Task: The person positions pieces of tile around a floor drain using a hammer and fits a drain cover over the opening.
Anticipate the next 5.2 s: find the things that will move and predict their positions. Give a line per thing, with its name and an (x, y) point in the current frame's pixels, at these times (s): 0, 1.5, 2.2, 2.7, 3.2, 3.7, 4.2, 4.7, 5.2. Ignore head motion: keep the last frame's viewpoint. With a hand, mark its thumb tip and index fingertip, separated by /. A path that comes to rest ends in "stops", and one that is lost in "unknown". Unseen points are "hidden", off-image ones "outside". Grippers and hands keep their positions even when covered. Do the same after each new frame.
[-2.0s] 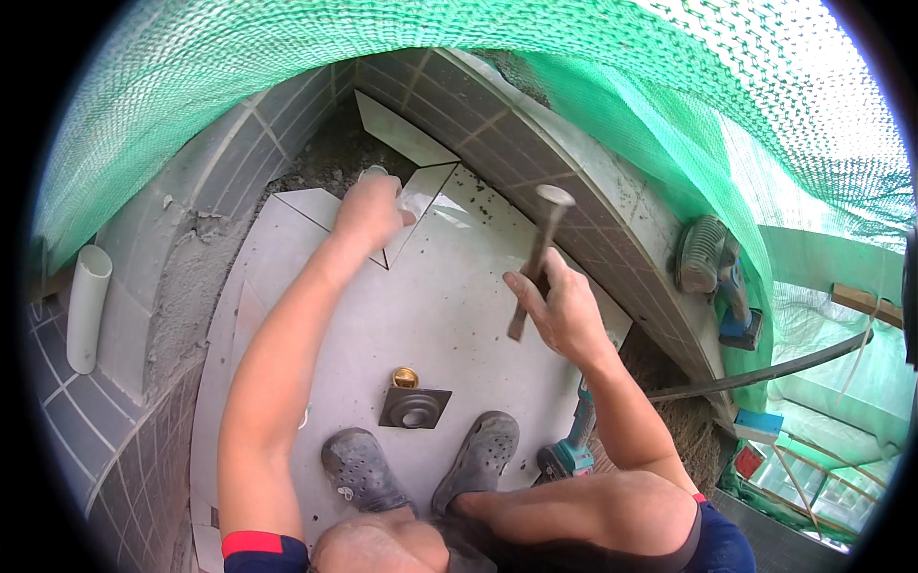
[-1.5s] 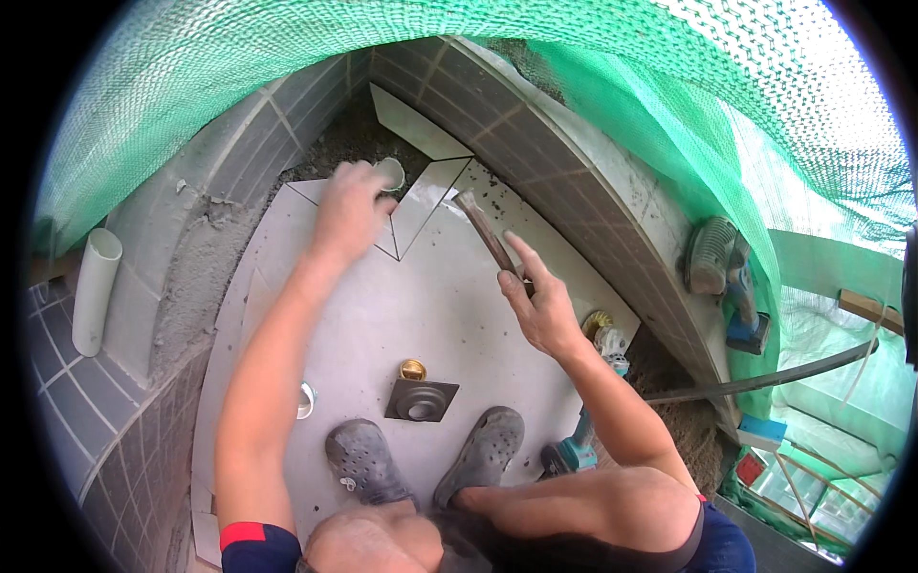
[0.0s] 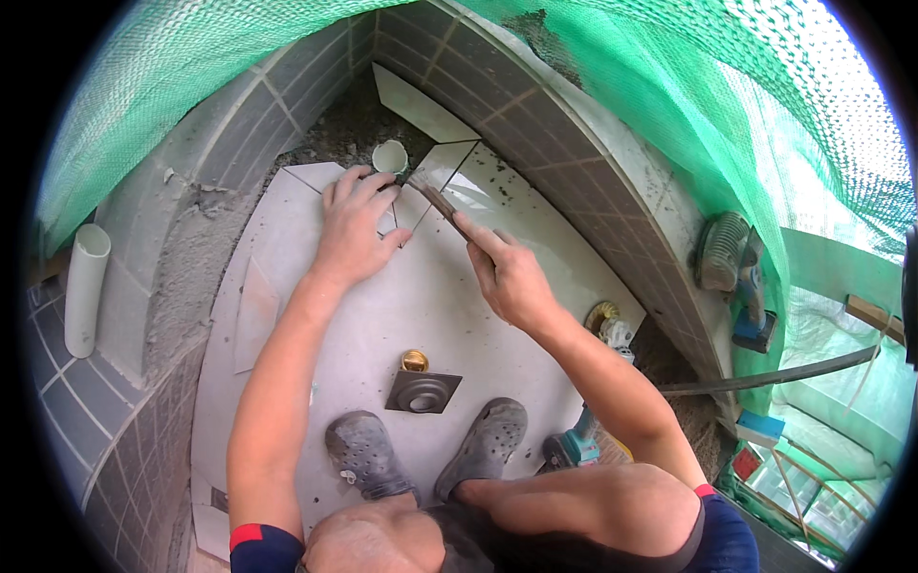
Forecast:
metal hammer: (448, 212) (512, 206) (534, 170) (499, 175) (473, 175) (469, 172) (457, 167) (465, 167) (512, 206)
left hand: (402, 232)/(397, 192) (418, 128)/(432, 111) (411, 122)/(427, 110) (412, 120)/(426, 113) (411, 122)/(426, 113) (395, 113)/(408, 98) (386, 107)/(405, 86) (389, 106)/(398, 100) (432, 142)/(424, 112)
right hand: (475, 251)/(461, 220) (524, 235)/(519, 201) (539, 233)/(541, 189) (517, 213)/(510, 187) (495, 213)/(488, 189) (490, 212)/(484, 190) (481, 211)/(476, 188) (483, 207)/(478, 185) (520, 253)/(523, 224)

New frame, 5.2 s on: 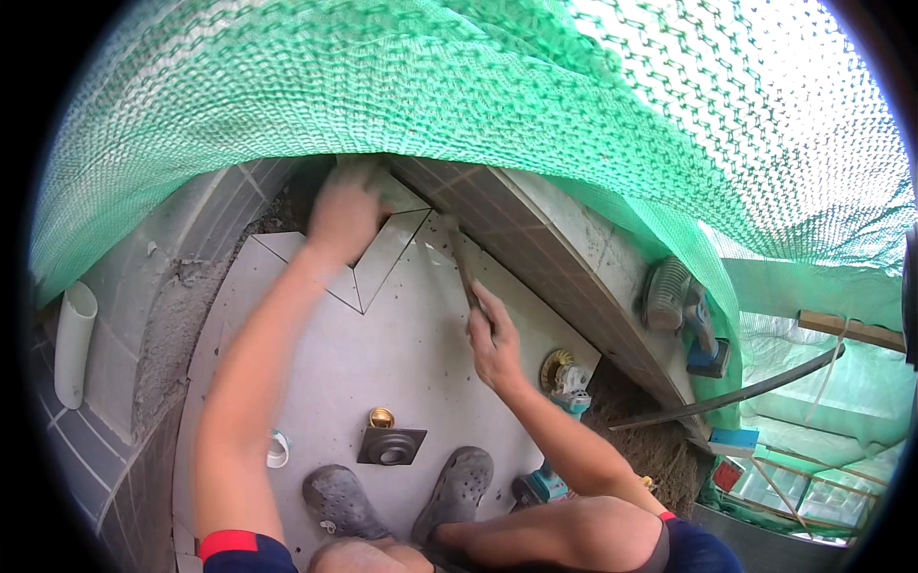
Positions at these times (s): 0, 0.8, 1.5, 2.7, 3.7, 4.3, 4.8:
metal hammer: (463, 268) (492, 322) (477, 323) (475, 330) (421, 296) (434, 316) (429, 320)
white trapezoid tile piece: hidden (229, 377) (317, 215) (305, 177) (296, 195) (303, 192) (284, 199)
left hand: (387, 208)/(379, 179) (335, 350)/(323, 325) (319, 252)/(300, 214) (311, 205)/(308, 178) (287, 247)/(289, 221) (286, 234)/(293, 203) (315, 202)/(318, 171)
right hand: (472, 313)/(474, 284) (495, 356)/(496, 349) (481, 353)/(483, 356) (479, 360)/(483, 361) (439, 338)/(441, 325) (445, 351)/(448, 341) (446, 355)/(448, 344)

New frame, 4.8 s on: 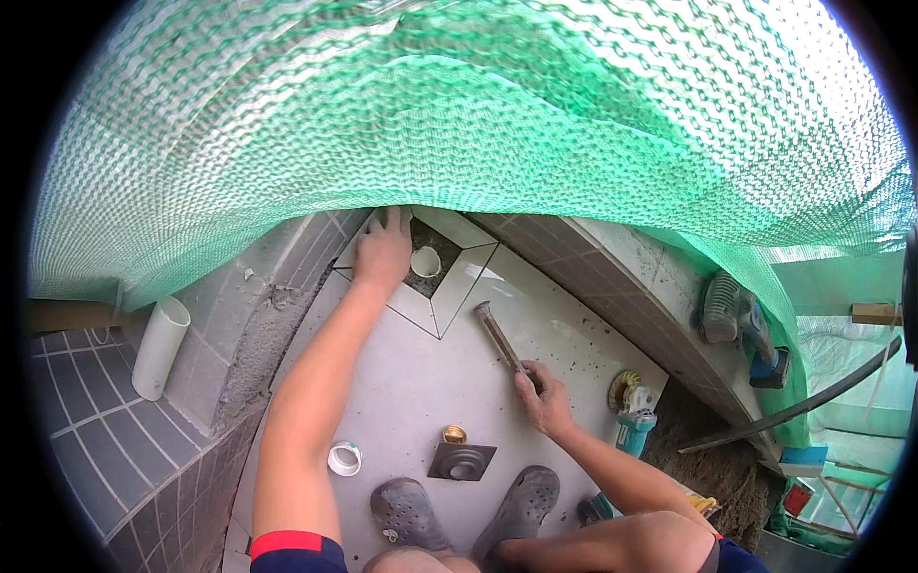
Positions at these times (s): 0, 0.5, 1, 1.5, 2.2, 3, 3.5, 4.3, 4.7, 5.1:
metal hammer: (503, 345) (504, 346) (506, 346) (506, 347) (455, 291) (415, 260) (413, 280) (405, 280) (409, 277) (424, 282)
white trapezoid tile piece: (364, 238) (365, 239) (369, 238) (388, 226) (376, 236) (372, 240) (376, 233) (376, 232) (380, 230) (373, 238)
left hand: (393, 240)/(393, 212) (395, 236)/(394, 214) (407, 241)/(403, 223) (379, 247)/(384, 225) (358, 270)/(359, 254) (368, 268)/(366, 255) (366, 297)/(359, 266) (372, 296)/(363, 269) (372, 298)/(353, 270) (374, 290)/(356, 262)
right hand: (519, 377)/(521, 368) (518, 377)/(520, 368) (521, 378)/(523, 368) (521, 379)/(524, 368) (477, 337)/(477, 308) (435, 297)/(431, 275) (443, 322)/(435, 294) (438, 318)/(430, 293) (437, 315)/(430, 288) (445, 318)/(438, 296)

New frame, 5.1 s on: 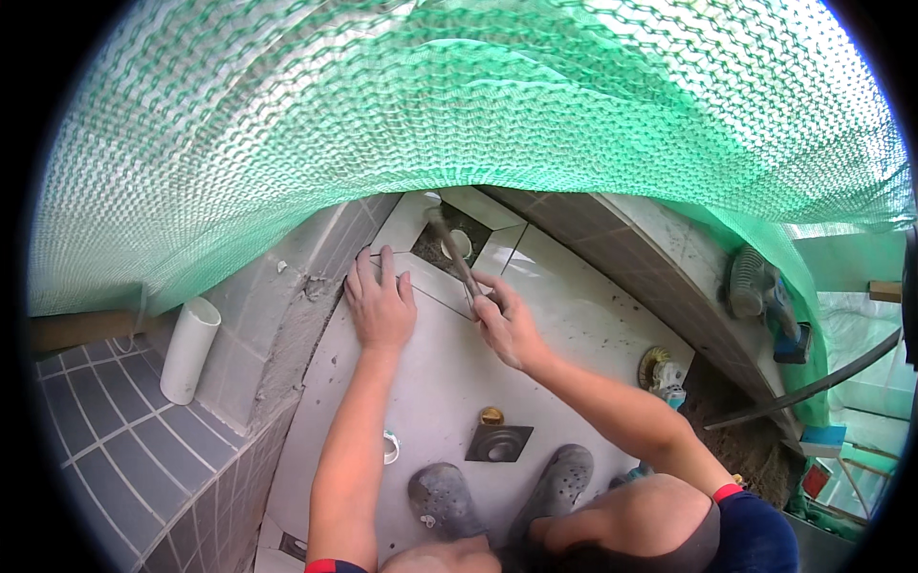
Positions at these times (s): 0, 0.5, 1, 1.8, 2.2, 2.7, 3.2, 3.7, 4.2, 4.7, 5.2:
metal hammer: (459, 265) (460, 273) (464, 272) (585, 338) (552, 291) stops
left hand: (405, 276)/(385, 249) (406, 273)/(387, 248) (408, 272)/(386, 246) (417, 256)/(389, 248) (417, 267)/(391, 251) stops
right hand: (479, 300)/(471, 279) (472, 298)/(465, 283) (477, 294)/(469, 279) (590, 361)/(600, 350) (452, 218)/(452, 234) (432, 206)/(436, 225) (437, 198)/(441, 214) (435, 198)/(439, 221) (436, 198)/(440, 214) (435, 198)/(436, 215) (468, 218)/(472, 236)

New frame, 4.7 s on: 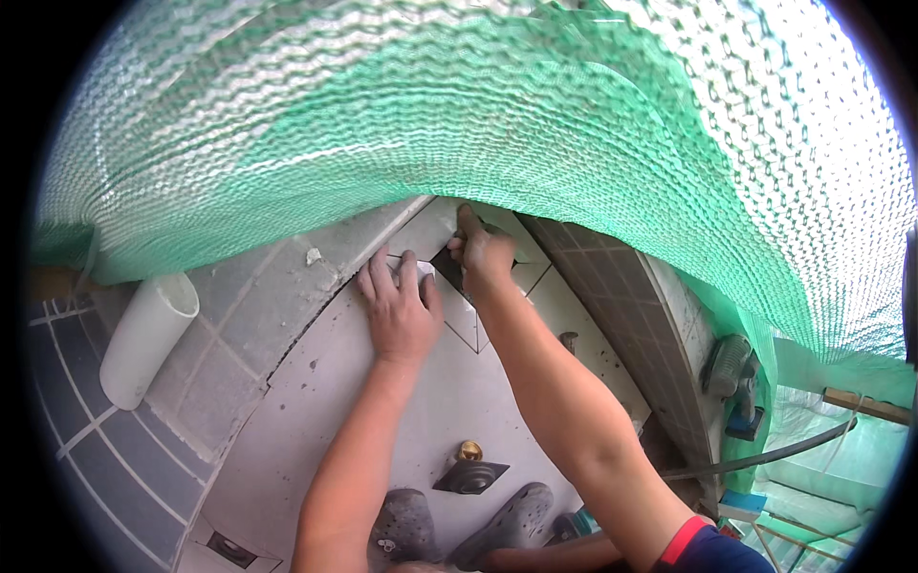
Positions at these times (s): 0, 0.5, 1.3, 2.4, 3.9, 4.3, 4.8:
metal hammer: (569, 345) (569, 345) (560, 354) (472, 310) (577, 427) stops
left hand: (428, 278)/(409, 253) (426, 279)/(411, 251) (405, 277)/(393, 248) (385, 267)/(382, 245) (471, 395)/(475, 344) (472, 382)/(477, 336) (484, 309)/(485, 269)
right hand: (463, 206)/(458, 224) (500, 240)/(495, 259) (551, 382)/(559, 377) (455, 298)/(445, 313) (563, 444)/(569, 448) stops

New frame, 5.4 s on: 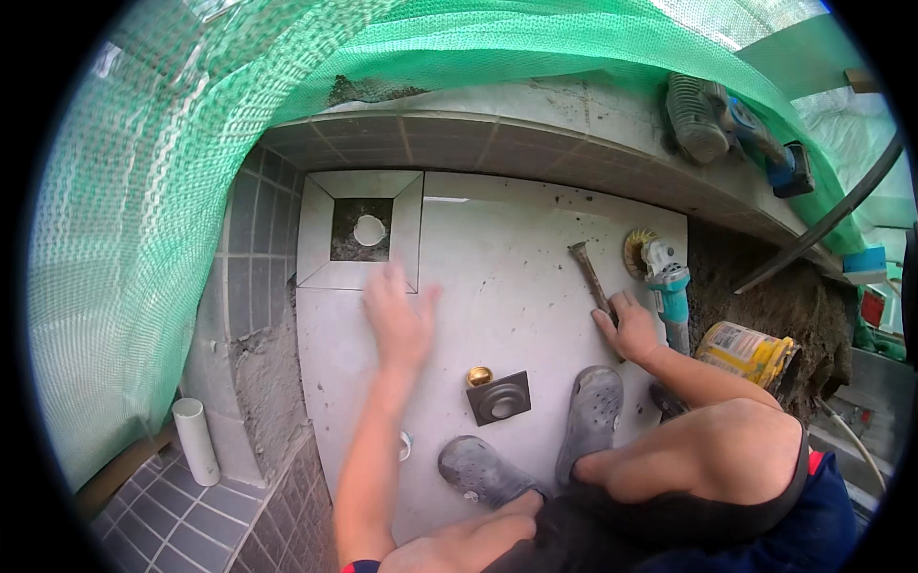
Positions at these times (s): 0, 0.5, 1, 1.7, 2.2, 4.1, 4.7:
square dark metal drain cover: (499, 398) (514, 399) (513, 394) (498, 366) (351, 225) (358, 233) (360, 232)
left hand: (441, 301)/(408, 263) (507, 421)/(505, 382) (474, 399)/(455, 374) (521, 411)/(515, 363) (381, 247)/(361, 240) (362, 271)/(362, 244) (333, 242)/(333, 232)
right hand: (597, 316)/(611, 308) (537, 388)/(542, 373) (543, 378)/(549, 391) (525, 372)/(510, 388) (535, 388)/(529, 401) (550, 379)/(547, 388) (548, 379)/(545, 389)

